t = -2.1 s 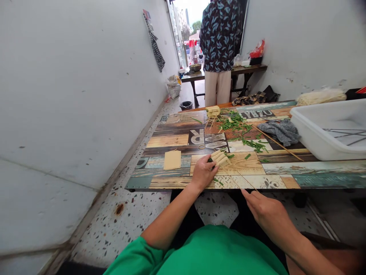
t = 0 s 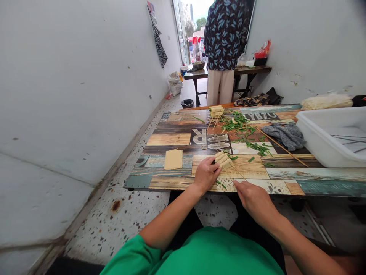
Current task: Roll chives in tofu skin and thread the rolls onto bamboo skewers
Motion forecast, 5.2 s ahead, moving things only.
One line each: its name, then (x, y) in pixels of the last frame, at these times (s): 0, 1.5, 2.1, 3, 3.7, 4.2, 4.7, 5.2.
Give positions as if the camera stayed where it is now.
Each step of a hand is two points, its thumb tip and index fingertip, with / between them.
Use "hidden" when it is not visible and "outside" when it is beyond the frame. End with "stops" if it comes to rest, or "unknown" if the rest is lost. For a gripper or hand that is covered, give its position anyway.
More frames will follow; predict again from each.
skewered tofu skin rolls: (222, 160) (223, 160) (223, 160) (235, 147) (243, 140) (267, 101) (268, 108) (270, 110)
bamboo skewer: (230, 177) (228, 170) (233, 173) (245, 164) (254, 153) (267, 111) hidden hidden
left hand: (220, 168)/(221, 168) (220, 167)/(221, 165) (225, 182)/(222, 161) (198, 168)/(200, 166) (198, 169)/(201, 169) (199, 170)/(203, 170) (200, 169)/(205, 169) (170, 154)/(171, 150)
right hand: (237, 187)/(232, 183) (235, 180)/(229, 177) (242, 181)/(245, 185) (254, 176)/(254, 181) (261, 163)/(259, 170) (271, 112)/(272, 116) (267, 114)/(270, 117) (227, 159)/(228, 160)

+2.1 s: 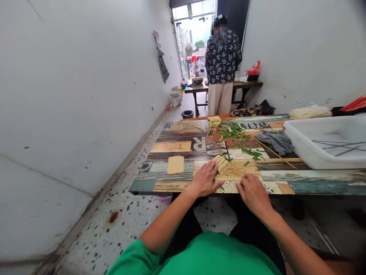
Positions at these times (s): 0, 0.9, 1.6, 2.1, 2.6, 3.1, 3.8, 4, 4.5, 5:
skewered tofu skin rolls: (221, 163) (230, 152) (237, 146) (258, 113) (260, 119) stops
bamboo skewer: (230, 176) (240, 166) (247, 156) (258, 121) hidden hidden hidden hidden hidden hidden
single tofu skin sheet: (176, 164) (176, 164) (176, 164) (176, 164) (176, 164) (177, 163) (177, 163) (184, 156) (196, 159) (198, 159)
stack of tofu skin sheets: (176, 166) (176, 166) (176, 166) (176, 166) (176, 166) (176, 166) (176, 165) (184, 158) (196, 159) (198, 161)
left hand: (223, 184)/(220, 165) (198, 171)/(201, 169) (198, 172)/(201, 172) (200, 172)/(203, 173) (200, 172)/(205, 171) (173, 159)/(173, 155) (178, 159)/(176, 159) (186, 152)/(185, 150) (193, 149)/(194, 145) (195, 161)/(195, 161)
right hand: (238, 183)/(242, 187) (248, 177)/(249, 182) (254, 165)/(253, 172) (262, 121)/(263, 124) (259, 124)/(262, 126) (224, 163)/(226, 164) stops

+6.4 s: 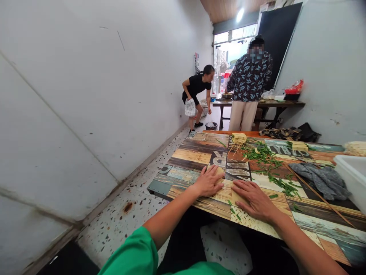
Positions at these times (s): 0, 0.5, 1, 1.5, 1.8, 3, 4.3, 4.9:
single tofu skin sheet: (226, 191) (243, 195) stops
stack of tofu skin sheets: (216, 171) (203, 165) (202, 170) stops
left hand: (224, 186)/(225, 174) (211, 175)/(214, 170) (243, 216)/(248, 208) (242, 215)/(248, 206) (242, 215)/(247, 206) (241, 215)/(246, 206) (241, 215)/(246, 206) (242, 218)/(246, 206)
right hand: (236, 201)/(230, 188) (261, 189)/(259, 180) (273, 177)/(270, 173) (253, 150)/(264, 148) (258, 150)/(262, 152) (266, 143)/(268, 148) (266, 151)/(269, 154) (238, 138)/(239, 140)

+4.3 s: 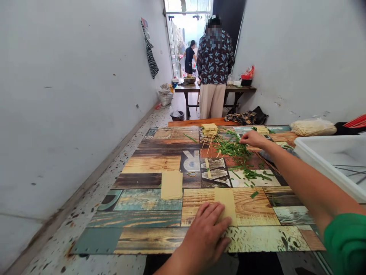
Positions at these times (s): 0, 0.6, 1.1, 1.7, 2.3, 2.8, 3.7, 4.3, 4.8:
single tofu skin sheet: (225, 205) (225, 205) (228, 202) (225, 206) (225, 206) (225, 206) (225, 209) (226, 207) (166, 154)
left hand: (229, 240)/(232, 222) (231, 243)/(231, 222) (230, 232)/(230, 222) (230, 244)/(231, 224) (231, 245)/(232, 224) (231, 245)/(232, 224) (230, 242)/(231, 226) (221, 223)/(220, 223) (159, 151)/(163, 150)
right hand: (238, 142)/(241, 144) (209, 132)/(211, 133) unknown

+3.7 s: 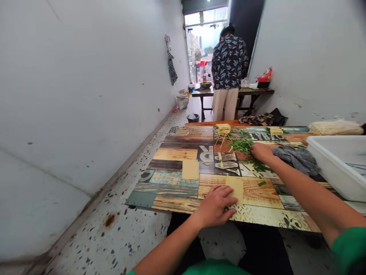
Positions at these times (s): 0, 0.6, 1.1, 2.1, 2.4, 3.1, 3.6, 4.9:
single tofu skin sheet: (234, 189) (236, 190) (189, 143) hidden hidden hidden hidden hidden
stack of tofu skin sheets: (190, 170) (190, 170) (190, 170) (191, 169) (190, 170) (221, 181) (223, 185) (225, 186)
left hand: (237, 212)/(239, 202) (231, 200)/(230, 201) (185, 140)/(187, 140) (191, 167)/(193, 160) (193, 170)/(189, 166) (221, 184)/(216, 176) (219, 179)/(217, 174) (219, 189)/(219, 190)
right hand: (254, 150)/(254, 151) (250, 197)/(245, 193) (264, 257)/(257, 250) (248, 269)/(243, 267) (251, 270)/(244, 267) (225, 187)/(223, 180) (226, 182)/(226, 182) (228, 194)/(230, 197)

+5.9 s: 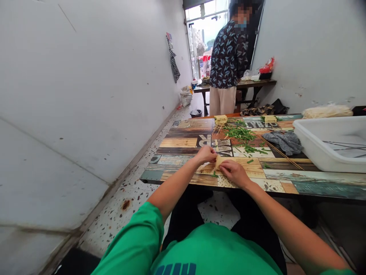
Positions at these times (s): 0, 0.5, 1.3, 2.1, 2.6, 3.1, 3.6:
stack of tofu skin sheets: (221, 163) (224, 165) (226, 164) (224, 160) (226, 168) (228, 165) (214, 142)
left hand: (218, 158)/(217, 158) (217, 161)/(219, 153) (218, 160)/(218, 153) (217, 160)/(220, 161) (223, 164)/(221, 163) (225, 161)/(224, 159) (217, 145)/(213, 142)
right hand: (221, 167)/(218, 170) (231, 162)/(231, 162) (230, 161)/(229, 156) (230, 163)/(227, 160) (227, 163)/(232, 169) (231, 161)/(236, 169) (217, 142)/(212, 141)

